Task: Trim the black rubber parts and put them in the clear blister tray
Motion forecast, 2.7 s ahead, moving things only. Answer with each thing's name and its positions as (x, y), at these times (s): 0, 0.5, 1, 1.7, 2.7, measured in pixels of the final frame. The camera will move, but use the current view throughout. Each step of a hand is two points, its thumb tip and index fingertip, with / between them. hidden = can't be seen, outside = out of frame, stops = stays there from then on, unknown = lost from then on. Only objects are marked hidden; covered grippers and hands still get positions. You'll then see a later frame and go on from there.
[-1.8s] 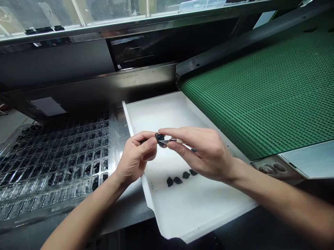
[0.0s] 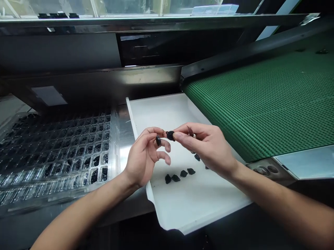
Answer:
metal utility knife: (191, 133) (195, 124) (189, 127) (177, 135) (183, 137)
left hand: (157, 132)/(163, 131) (175, 133)/(177, 122) (174, 134)/(174, 128) (168, 132)/(170, 127) (167, 132)/(169, 130)
right hand: (173, 134)/(172, 140) (181, 133)/(177, 131) (175, 135)/(176, 142) (180, 134)/(168, 122) (177, 136)/(171, 124)

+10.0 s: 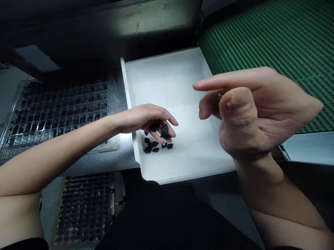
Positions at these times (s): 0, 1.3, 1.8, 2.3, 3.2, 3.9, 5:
metal utility knife: (220, 96) (196, 100) (195, 93) (188, 106) (188, 101) (178, 109) (175, 109)
black rubber part: (165, 131) (174, 101) (175, 98) (170, 103) (166, 103) (163, 106) (164, 112)
left hand: (174, 117)/(179, 126) (159, 100)/(172, 103) (171, 108)/(174, 95) (172, 105)/(176, 96) (167, 105)/(169, 100) (161, 105)/(165, 103) (162, 109)/(165, 110)
right hand: (194, 109)/(187, 86) (177, 102)/(172, 99) (178, 93)/(174, 93) (172, 103)/(175, 100) (173, 100)/(177, 90) (172, 111)/(165, 96) (175, 112)/(162, 104)

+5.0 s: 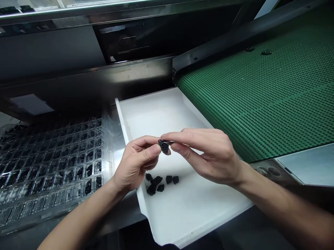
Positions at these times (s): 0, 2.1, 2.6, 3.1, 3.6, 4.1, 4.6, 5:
metal utility knife: (174, 143) hidden hidden hidden (186, 135) (197, 153) (195, 154) (194, 146)
black rubber part: (164, 147) hidden (146, 141) hidden hidden hidden hidden hidden
black rubber part: hidden (149, 154) (153, 149) (158, 143) (159, 140) (165, 140) (164, 139) (165, 142)
left hand: (162, 144)/(164, 144) (152, 136)/(153, 143) (147, 138)/(148, 140) (159, 144)/(163, 140) (160, 138)/(162, 140) (163, 140)/(168, 137) (162, 143)/(168, 140) (164, 144)/(167, 145)

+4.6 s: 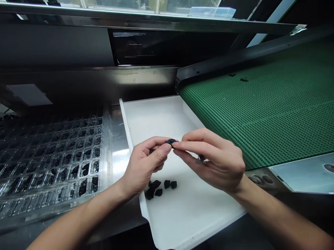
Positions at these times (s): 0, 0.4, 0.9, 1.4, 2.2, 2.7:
metal utility knife: (201, 158) (202, 151) (205, 152) (183, 138) (181, 145) (181, 145)
black rubber part: (172, 142) (173, 145) (177, 151) (166, 142) stops
left hand: (171, 145)/(174, 143) (172, 147)/(173, 148) (177, 148)/(172, 153) (165, 136)/(172, 143) (166, 138)/(165, 150) (167, 138)/(165, 150)
right hand: (180, 149)/(176, 145) (177, 151)/(177, 142) (181, 150)/(176, 143) (185, 142)/(174, 126) (178, 148)/(170, 133) (178, 146)/(169, 133)

